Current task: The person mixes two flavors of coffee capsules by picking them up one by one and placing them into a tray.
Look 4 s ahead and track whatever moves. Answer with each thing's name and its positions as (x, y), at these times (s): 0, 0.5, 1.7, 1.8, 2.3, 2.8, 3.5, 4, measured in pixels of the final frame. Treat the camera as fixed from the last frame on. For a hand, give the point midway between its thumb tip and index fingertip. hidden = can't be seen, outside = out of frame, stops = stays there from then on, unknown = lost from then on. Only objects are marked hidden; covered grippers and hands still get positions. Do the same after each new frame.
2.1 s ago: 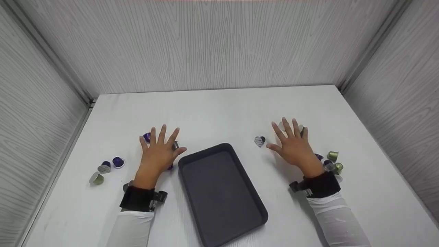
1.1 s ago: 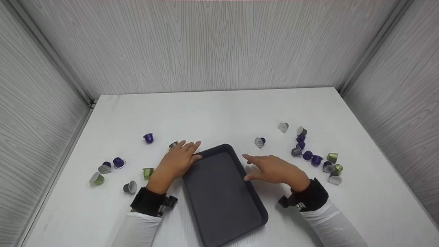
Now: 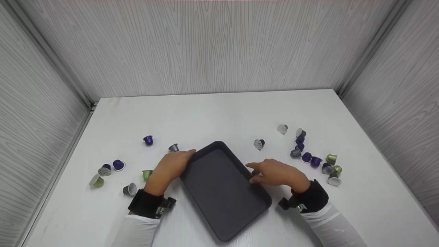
dark gray rectangular tray: (224, 190) (225, 182) (229, 173) (229, 173) (229, 173) (229, 170) stops
right hand: (245, 171) (254, 167) (266, 151) (267, 152) (271, 156) (267, 149) (268, 152) (266, 147)

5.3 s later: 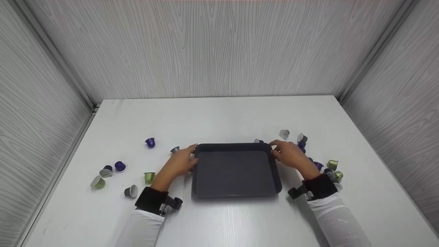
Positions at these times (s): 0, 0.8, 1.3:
right hand: (268, 145) (264, 135) (257, 124)

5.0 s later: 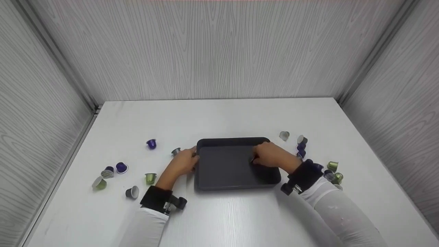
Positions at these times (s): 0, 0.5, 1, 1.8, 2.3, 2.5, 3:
right hand: (252, 157) (250, 157) (256, 150) (273, 141) (284, 136) (291, 134) (296, 141)

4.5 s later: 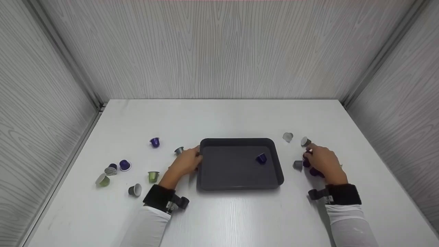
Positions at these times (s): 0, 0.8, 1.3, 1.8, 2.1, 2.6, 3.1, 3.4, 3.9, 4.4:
purple coffee capsule: (307, 154) (307, 150) (303, 147) (298, 144) (292, 144) (276, 151) (264, 160) (261, 165) (260, 173) (266, 173)
right hand: (303, 148) (304, 144) (301, 141) (295, 140) (290, 140) (274, 147) (263, 156) (260, 159) (258, 167) (265, 171)

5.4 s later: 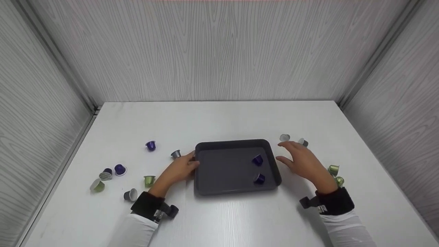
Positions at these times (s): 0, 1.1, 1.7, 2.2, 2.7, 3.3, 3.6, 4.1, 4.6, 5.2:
silver-gray coffee capsule: hidden hidden hidden (283, 136) (283, 139) (281, 138) (277, 137) (263, 139) (247, 142) (240, 152)
right hand: (275, 148) (277, 126) (278, 127) (279, 131) (280, 134) (277, 133) (272, 133) (257, 135) (241, 138) (235, 148)

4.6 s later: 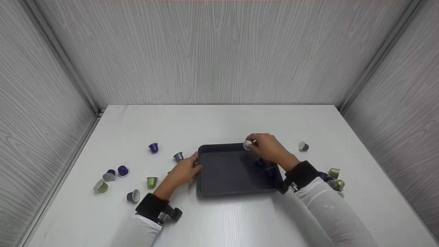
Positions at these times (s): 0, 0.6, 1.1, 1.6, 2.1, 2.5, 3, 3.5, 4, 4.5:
silver-gray coffee capsule: (248, 145) (242, 154) (239, 155) stops
right hand: (243, 141) (237, 150) (235, 151) (232, 149) (234, 149) (240, 144) (251, 139) (262, 134) (275, 131) (287, 131)

